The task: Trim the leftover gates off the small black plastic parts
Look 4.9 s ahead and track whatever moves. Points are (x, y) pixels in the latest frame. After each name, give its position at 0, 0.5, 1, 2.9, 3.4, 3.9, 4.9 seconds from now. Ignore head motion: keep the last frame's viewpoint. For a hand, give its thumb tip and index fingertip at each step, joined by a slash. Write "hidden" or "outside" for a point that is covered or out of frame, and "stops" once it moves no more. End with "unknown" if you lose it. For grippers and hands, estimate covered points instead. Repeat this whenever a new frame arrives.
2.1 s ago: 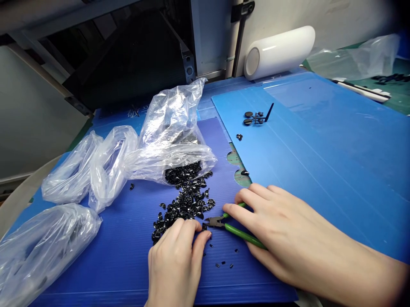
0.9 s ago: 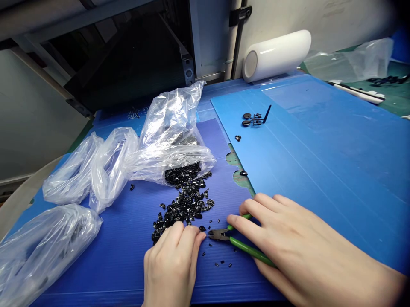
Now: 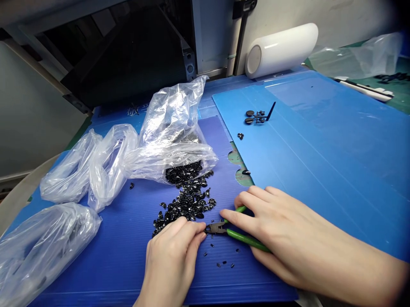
green-handled cutting pliers: (231, 229) (228, 231) (226, 233) hidden hidden (230, 245) (205, 244)
left hand: (197, 233)/(205, 230) (198, 233)/(205, 234) (197, 232)/(203, 234) outside/(31, 225) (59, 246)/(65, 228) (170, 244)/(179, 241) (173, 249)/(181, 247)

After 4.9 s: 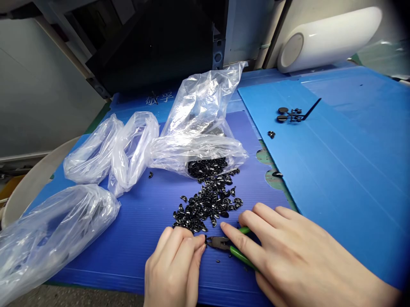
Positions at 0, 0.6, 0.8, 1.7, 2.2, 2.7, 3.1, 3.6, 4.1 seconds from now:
green-handled cutting pliers: (233, 246) (229, 247) (229, 248) (236, 249) (246, 250) (231, 249) (233, 253) (230, 251) (228, 249)
small black plastic part: hidden hidden hidden hidden hidden (192, 232) (202, 245) stops
left hand: (195, 246)/(204, 245) (192, 244)/(202, 247) (195, 246)/(203, 250) (197, 246)/(203, 245) (186, 250)/(191, 254) (185, 237)/(190, 232) (191, 249)/(199, 252) (190, 245)/(200, 247) (191, 246)/(199, 245)
right hand: (255, 257)/(224, 228) (234, 235)/(223, 230) (236, 242)/(227, 239) (270, 273)/(241, 248) (299, 279)/(247, 242) (275, 275)/(232, 244) (277, 275)/(231, 244) (266, 273)/(225, 247) (261, 268)/(224, 240)

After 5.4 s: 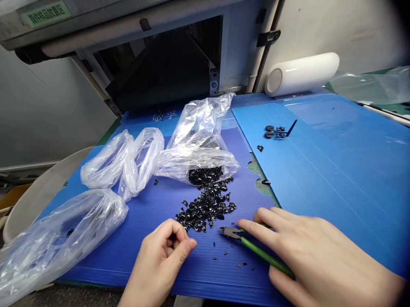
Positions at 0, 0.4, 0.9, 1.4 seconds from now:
green-handled cutting pliers: (244, 237) (237, 239) (233, 244) (238, 240)
small black plastic part: hidden (206, 226) (209, 243) (210, 243)
left hand: (194, 238)/(184, 248) (201, 231)/(207, 228) (202, 247)/(208, 248) (200, 247)/(204, 240)
right hand: (276, 257)/(238, 228) (271, 262)/(239, 237) (272, 267)/(240, 242) (267, 264)/(234, 229)

